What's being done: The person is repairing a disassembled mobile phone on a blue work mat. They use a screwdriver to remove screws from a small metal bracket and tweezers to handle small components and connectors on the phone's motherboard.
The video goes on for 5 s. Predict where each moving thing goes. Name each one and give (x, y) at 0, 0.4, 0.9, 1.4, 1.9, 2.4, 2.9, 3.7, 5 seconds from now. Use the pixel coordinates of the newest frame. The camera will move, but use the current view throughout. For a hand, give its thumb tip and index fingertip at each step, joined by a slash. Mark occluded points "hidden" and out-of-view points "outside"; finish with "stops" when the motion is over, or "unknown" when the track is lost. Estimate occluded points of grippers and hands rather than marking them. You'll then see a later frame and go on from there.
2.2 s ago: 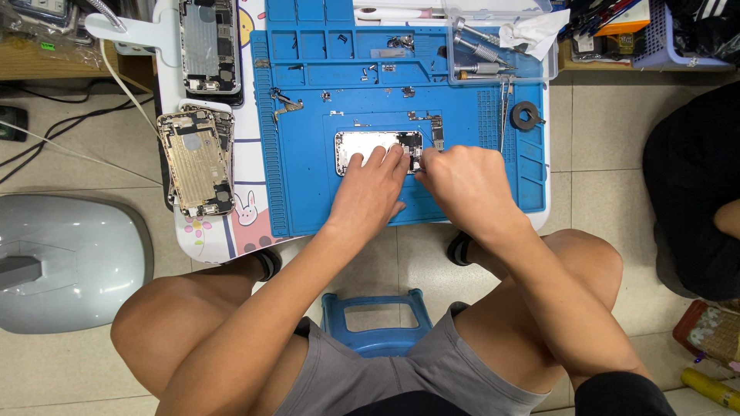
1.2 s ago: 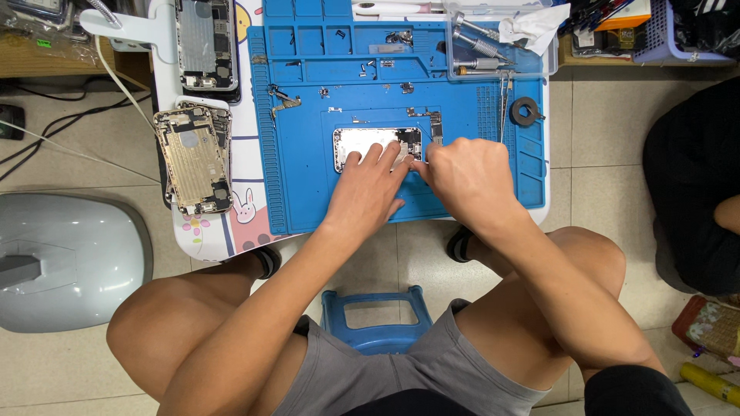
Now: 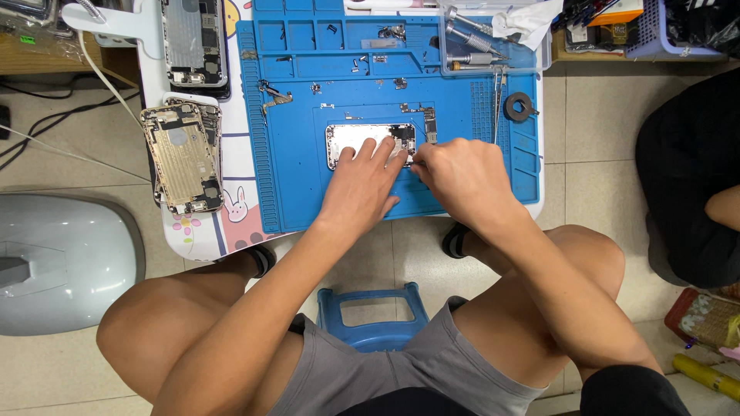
light blue precision screwdriver: hidden hidden (464, 151) (485, 130) (486, 129) (478, 132) (494, 121) (516, 121) (472, 125)
left hand: (392, 199)/(402, 154) (393, 199)/(403, 153) (393, 199)/(404, 153) (394, 200)/(403, 153) (393, 196)/(404, 153) (395, 195)/(405, 154) (386, 177)/(391, 155) (340, 185)/(348, 185) (352, 175)/(353, 179)
right hand: (429, 166)/(429, 163) (428, 162)/(431, 162) (450, 148)/(446, 138) (474, 120)/(470, 106) (474, 118)/(470, 104) (463, 121)/(459, 105) (468, 112)/(478, 108) (530, 112)/(501, 109) (472, 113)/(447, 109)

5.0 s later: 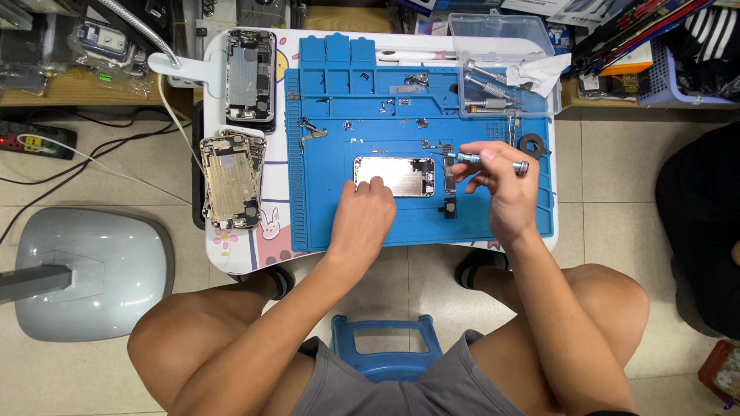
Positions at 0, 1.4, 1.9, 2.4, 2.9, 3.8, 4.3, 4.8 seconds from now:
light blue precision screwdriver: (483, 161) (509, 148) (510, 149) (485, 157) (458, 168) (451, 167) (447, 167) (442, 164)
left hand: (374, 203)/(374, 206) (440, 155)/(445, 155) (440, 158)/(443, 157) (418, 203)/(416, 181) (425, 228)/(422, 184) (427, 226)/(422, 184) stops
right hand: (483, 150)/(461, 147) (483, 143)/(481, 145) (483, 145)/(481, 146) (463, 156)/(462, 157) (439, 173)/(439, 171) (433, 170)/(433, 168) stops

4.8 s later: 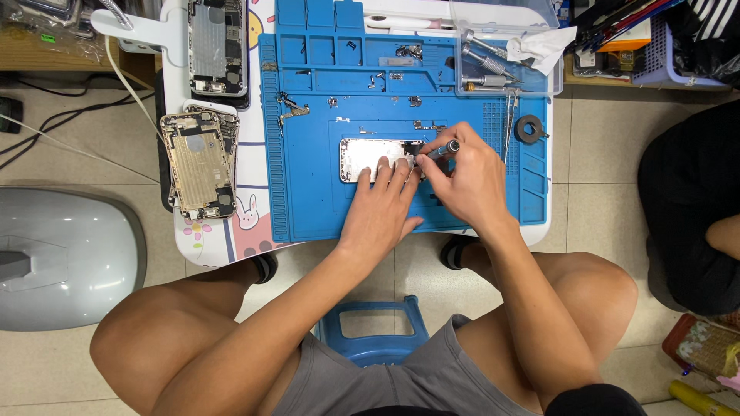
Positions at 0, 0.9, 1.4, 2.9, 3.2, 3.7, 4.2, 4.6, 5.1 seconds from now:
light blue precision screwdriver: (439, 151) (435, 152) hidden hidden hidden (431, 162) (428, 158) (423, 160) (417, 162)
left hand: (421, 222)/(414, 172) (424, 220)/(415, 170) (422, 216)/(408, 168) (408, 228)/(407, 178) (410, 227)/(411, 177) (419, 229)/(414, 178) stops
right hand: (423, 156)/(424, 153) (434, 142)/(429, 144) (434, 149)/(430, 140) (425, 157)/(428, 149) (434, 159)/(433, 155) (441, 168)/(441, 158) (437, 161)/(439, 151) (431, 161)/(434, 154) (429, 166)/(431, 149)

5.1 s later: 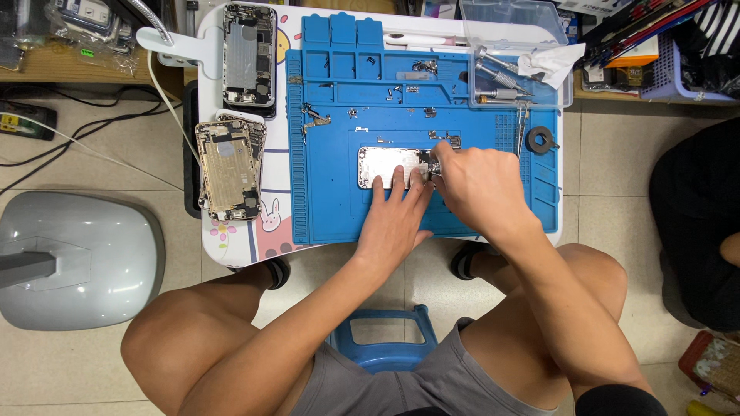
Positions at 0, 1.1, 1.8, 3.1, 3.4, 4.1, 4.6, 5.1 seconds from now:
light blue precision screwdriver: (435, 168) hidden (444, 167) hidden hidden (517, 159) (563, 163) (559, 168)
right hand: (446, 172)/(448, 155) (453, 170)/(463, 161) (454, 170)/(456, 160) (452, 160)/(458, 160) (450, 159)/(458, 164) (501, 151)/(498, 149) (556, 164)/(557, 155) (556, 172)/(562, 170)

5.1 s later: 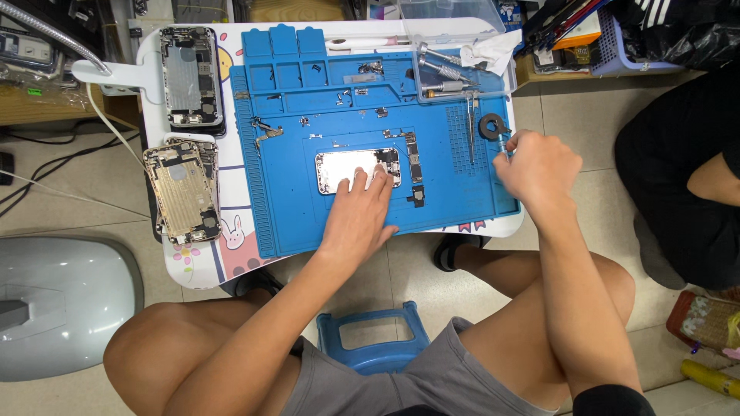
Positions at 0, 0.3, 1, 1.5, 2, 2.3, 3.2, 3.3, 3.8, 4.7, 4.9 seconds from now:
light blue precision screwdriver: (505, 151) (504, 156) (496, 160) (488, 153) stops
metal tweezers: (471, 129) (471, 129) (471, 129) (471, 129) (468, 103) (467, 102) (406, 97) (387, 101) (376, 89) stops
left hand: (395, 231)/(387, 177) (394, 230)/(384, 178) (394, 230)/(384, 178) (392, 230)/(385, 179) (395, 229)/(383, 177) (394, 215)/(382, 175) (366, 213)/(363, 181) (365, 212)/(360, 182) (363, 223)/(361, 181) (362, 215)/(362, 179) (361, 191)/(358, 163)
right hand: (507, 156)/(513, 153) (503, 160)/(512, 159) (496, 166)/(506, 165) (483, 133)/(492, 128) (463, 125)/(478, 122) (464, 122)/(474, 121) (411, 105)/(406, 101) (396, 108)/(392, 103) (389, 99)/(386, 93) stops

